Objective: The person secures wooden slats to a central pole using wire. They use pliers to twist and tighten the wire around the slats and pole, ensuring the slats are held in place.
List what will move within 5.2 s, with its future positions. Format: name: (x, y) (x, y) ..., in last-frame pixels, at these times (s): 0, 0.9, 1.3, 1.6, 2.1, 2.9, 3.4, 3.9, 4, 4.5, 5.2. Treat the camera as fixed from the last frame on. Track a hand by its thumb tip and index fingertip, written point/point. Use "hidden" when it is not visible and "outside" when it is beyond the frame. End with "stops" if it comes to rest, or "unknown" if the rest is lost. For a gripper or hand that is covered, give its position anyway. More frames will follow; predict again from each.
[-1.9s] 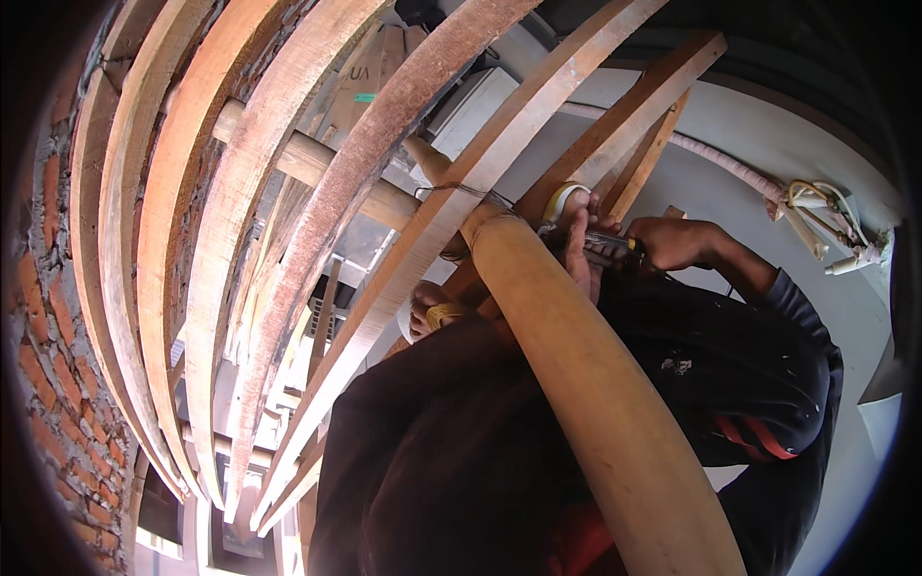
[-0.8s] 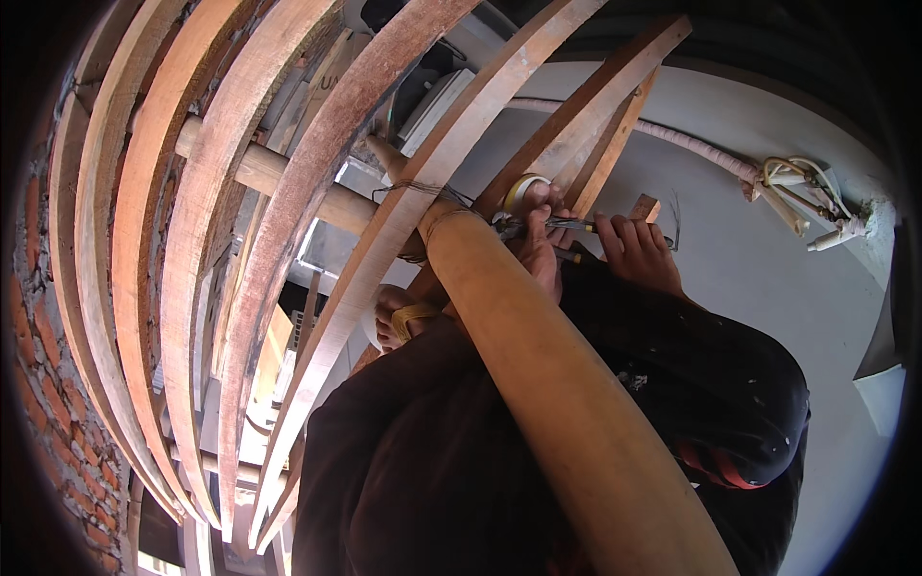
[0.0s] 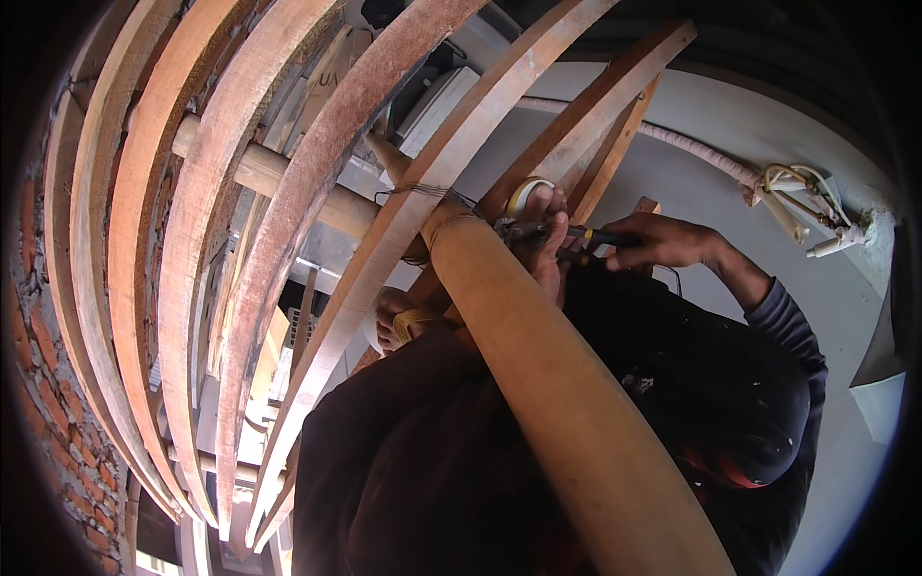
pliers with black and yellow handles: (579, 239) (584, 221) (581, 215) (602, 213) (618, 232) (603, 194) (600, 208) (579, 234) (575, 233) (591, 254) (589, 246)
thin dark tie wire: (467, 200) (468, 199) (467, 200) (452, 194) (463, 193) (451, 191) (457, 193) (457, 200) (453, 201) (462, 194) (463, 198)
left hand: (550, 223)/(542, 195) (569, 228)/(555, 200) (413, 320)/(430, 318) (564, 271)/(543, 241) (583, 250)/(572, 238) (607, 214)/(577, 224) (584, 243)/(563, 234) (410, 214)/(422, 172) (415, 230)/(421, 180) (550, 313)/(558, 286) (534, 230)/(540, 192)
right hand: (618, 278)/(600, 248) (625, 231)/(601, 193) (644, 220)/(609, 182) (653, 218)/(610, 189) (648, 246)/(618, 221) (623, 192)/(602, 155) (629, 208)/(608, 174) (648, 245)/(623, 207) (653, 249)/(628, 213) (628, 289)/(597, 264) (626, 273)/(620, 262)

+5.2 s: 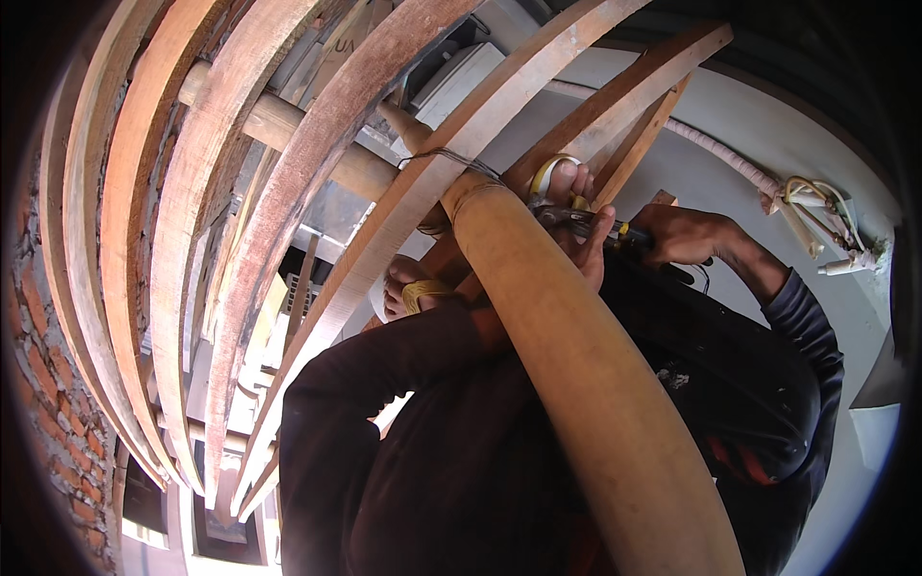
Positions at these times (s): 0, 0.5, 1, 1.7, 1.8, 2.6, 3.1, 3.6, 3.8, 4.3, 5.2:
pliers with black and yellow handles: (614, 233) (609, 230) (607, 228) (614, 241) (602, 236) (608, 239) (604, 236) (600, 236) (578, 251) (565, 256) (589, 258)
thin dark tie wire: (487, 170) (490, 171) (481, 172) (482, 167) (464, 175) (486, 169) (483, 170) (484, 167) (477, 168) (481, 168) (485, 169)
left hand: (560, 211)/(568, 172) (573, 210)/(564, 182) (589, 217)/(578, 173) (625, 221)/(617, 192) (596, 215)/(584, 187) (598, 225)/(588, 195) (582, 202)/(587, 200) (455, 317)/(472, 306) (381, 218)/(391, 206) (428, 158)/(434, 133) (499, 310)/(513, 287)
right hand: (648, 265)/(641, 253) (649, 242)/(630, 210) (651, 259)/(622, 228) (747, 316)/(734, 242) (744, 325)/(716, 238) (644, 294)/(641, 284) (646, 257)/(636, 210) (655, 268)/(635, 211) (630, 308)/(626, 246) (596, 330)/(612, 271) (633, 317)/(631, 252)

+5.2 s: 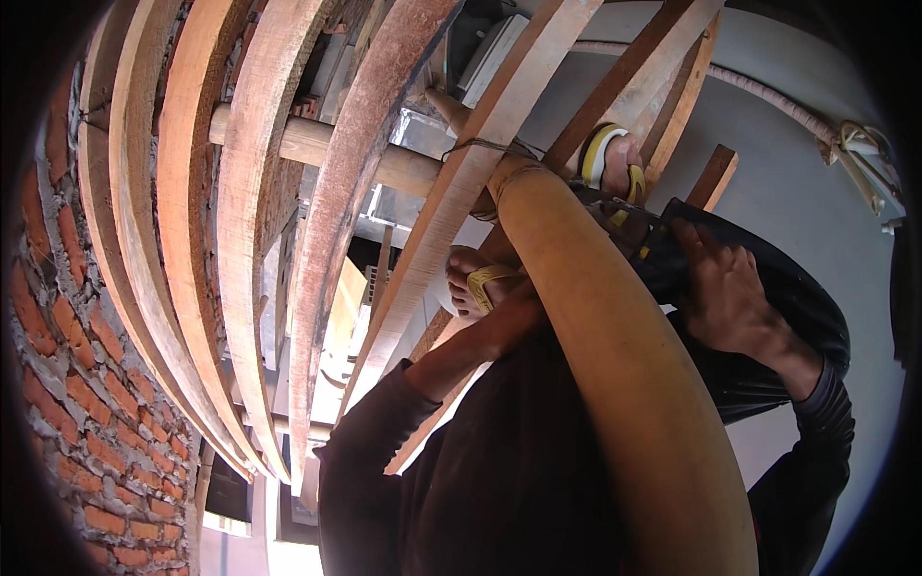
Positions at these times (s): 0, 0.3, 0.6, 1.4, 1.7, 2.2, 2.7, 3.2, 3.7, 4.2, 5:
pliers with black and yellow handles: (643, 230) (642, 237) (629, 255) (635, 229) (669, 222) (649, 202) (640, 249) (640, 234) (647, 233) (668, 253) (677, 269)
thin dark tie wire: (521, 151) (514, 152) (516, 153) (518, 156) (541, 150) (517, 157) (517, 151) (514, 156) (517, 155) (519, 153) (527, 155)
left hand: (559, 292)/(572, 267) (629, 254)/(643, 229) (629, 236)/(651, 222) (629, 219)/(644, 222) (641, 191)/(651, 195) (648, 227)/(642, 210) (412, 186)/(436, 181) (537, 295)/(552, 276) (617, 216)/(640, 212) (650, 218)/(653, 227) (640, 206)/(656, 218)
right hand: (694, 291)/(686, 220) (694, 289)/(683, 221) (638, 321)/(658, 260) (712, 296)/(693, 272) (724, 263)/(710, 248) (714, 223)/(702, 183) (697, 294)/(698, 249) (709, 296)/(702, 230) (712, 280)/(676, 236) (755, 331)/(729, 264) (730, 378)/(736, 334)

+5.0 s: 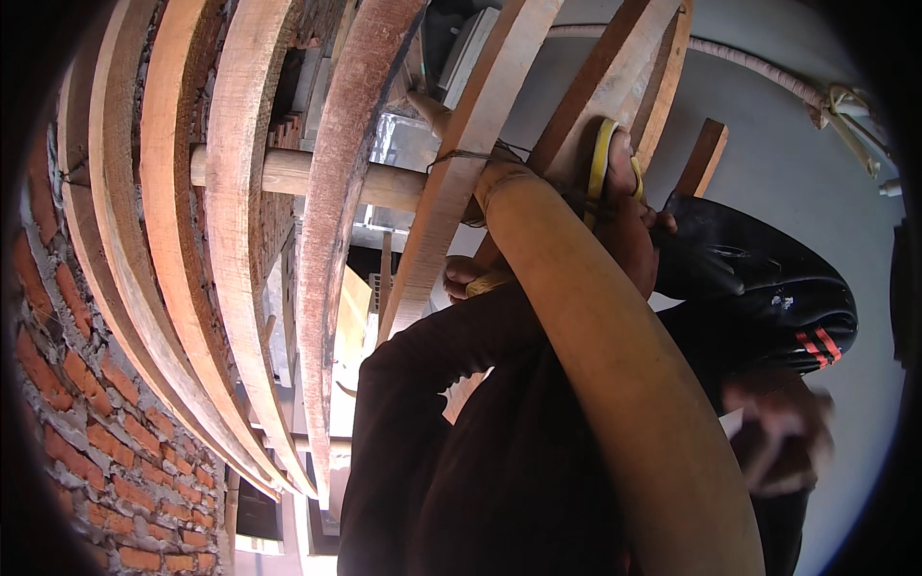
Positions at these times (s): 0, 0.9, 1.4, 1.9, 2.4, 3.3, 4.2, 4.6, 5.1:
pliers with black and yellow handles: (668, 251) (636, 191) (628, 197) (625, 252) (623, 264) (628, 254) (623, 271) (633, 249) (632, 228)
left hand: (624, 194)/(641, 203) (609, 169)/(625, 173) (573, 166)/(611, 166) (599, 191)/(610, 216) (599, 205)/(602, 228) (618, 228)/(611, 231) (614, 251)/(607, 237) (618, 212)/(618, 214) (611, 192)/(613, 201)
right hand: (730, 362)/(731, 322) (682, 200)/(663, 152) (704, 222)/(672, 168) (659, 294)/(660, 231) (639, 306)/(654, 249) (655, 298)/(653, 261) (622, 323)/(627, 276) (678, 289)/(652, 267) (684, 261)/(666, 210)

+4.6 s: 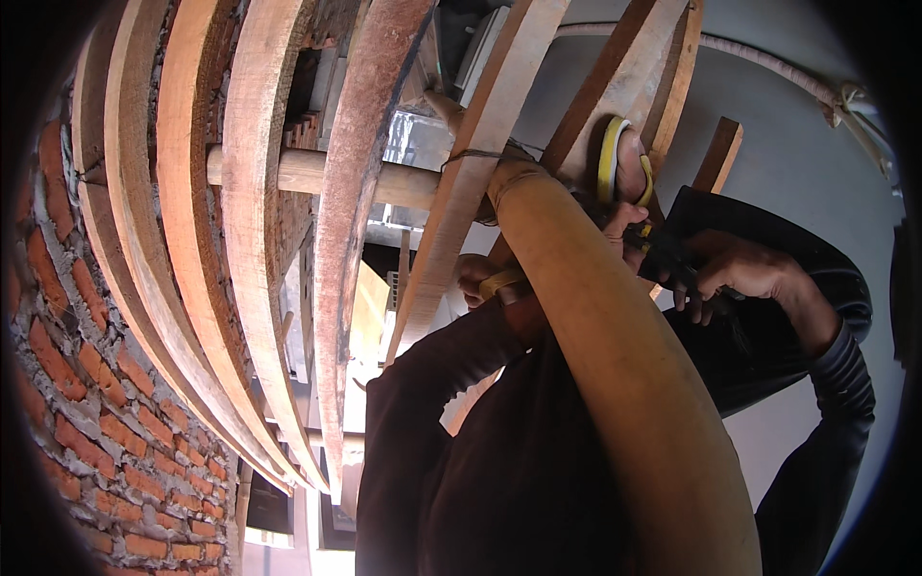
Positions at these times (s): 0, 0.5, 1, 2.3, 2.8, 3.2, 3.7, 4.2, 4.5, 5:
pliers with black and yellow handles: (654, 251) (653, 228) (659, 194) (658, 237) (659, 230) (642, 196) (646, 197) (647, 178) (651, 186) (639, 158)
left hand: (640, 212)/(641, 215) (633, 192)/(635, 201) (636, 178)/(637, 177) (647, 216)/(644, 198) (627, 198)/(640, 193) (621, 169)/(643, 168) (639, 185)/(625, 189) (620, 164)/(628, 169) (616, 165)/(635, 173) (591, 163)/(613, 163)
right hand: (697, 294)/(672, 270) (705, 266)/(688, 211) (742, 232)/(712, 181) (708, 288)/(689, 267) (669, 364)/(658, 307) (681, 217)/(652, 177) (691, 210)/(672, 156) (711, 198)/(681, 139) (702, 200)/(680, 150) (682, 150)/(674, 128)

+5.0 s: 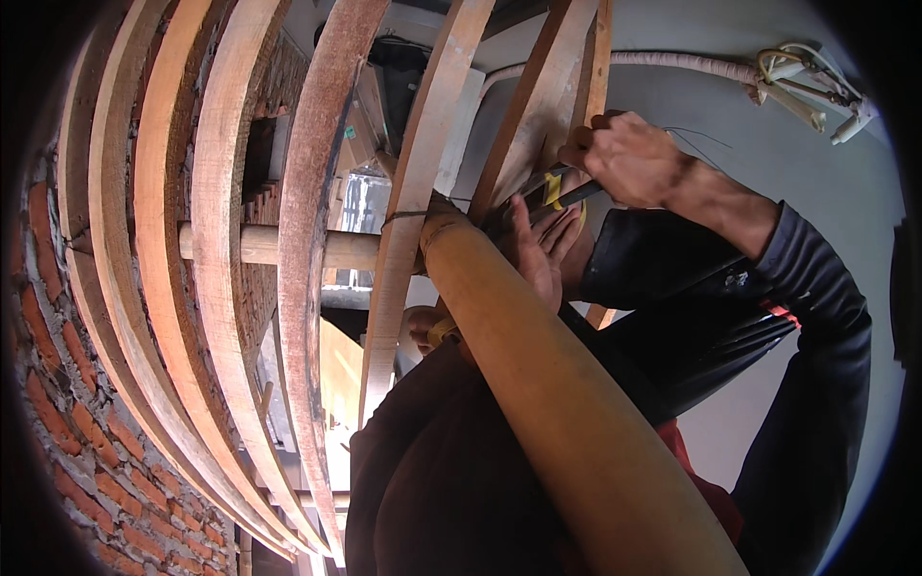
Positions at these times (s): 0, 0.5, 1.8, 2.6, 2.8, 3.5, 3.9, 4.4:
pliers with black and yellow handles: (556, 190) (560, 240) (566, 238) (571, 245) (568, 243) (566, 228) (563, 236) (562, 241)
left hand: (509, 205)/(536, 200) (506, 221)/(528, 227) (507, 234)/(531, 237) (530, 219)/(540, 208) (527, 215)/(545, 221) (518, 224)/(537, 237) (497, 240)/(531, 231) (507, 224)/(536, 225)
right hand: (596, 173)/(587, 154) (599, 275)/(598, 210) (599, 258)/(607, 260) (606, 298)/(579, 246) (612, 257)/(605, 213) (613, 251)/(617, 259) (585, 254)/(596, 253) (605, 267)/(577, 244)

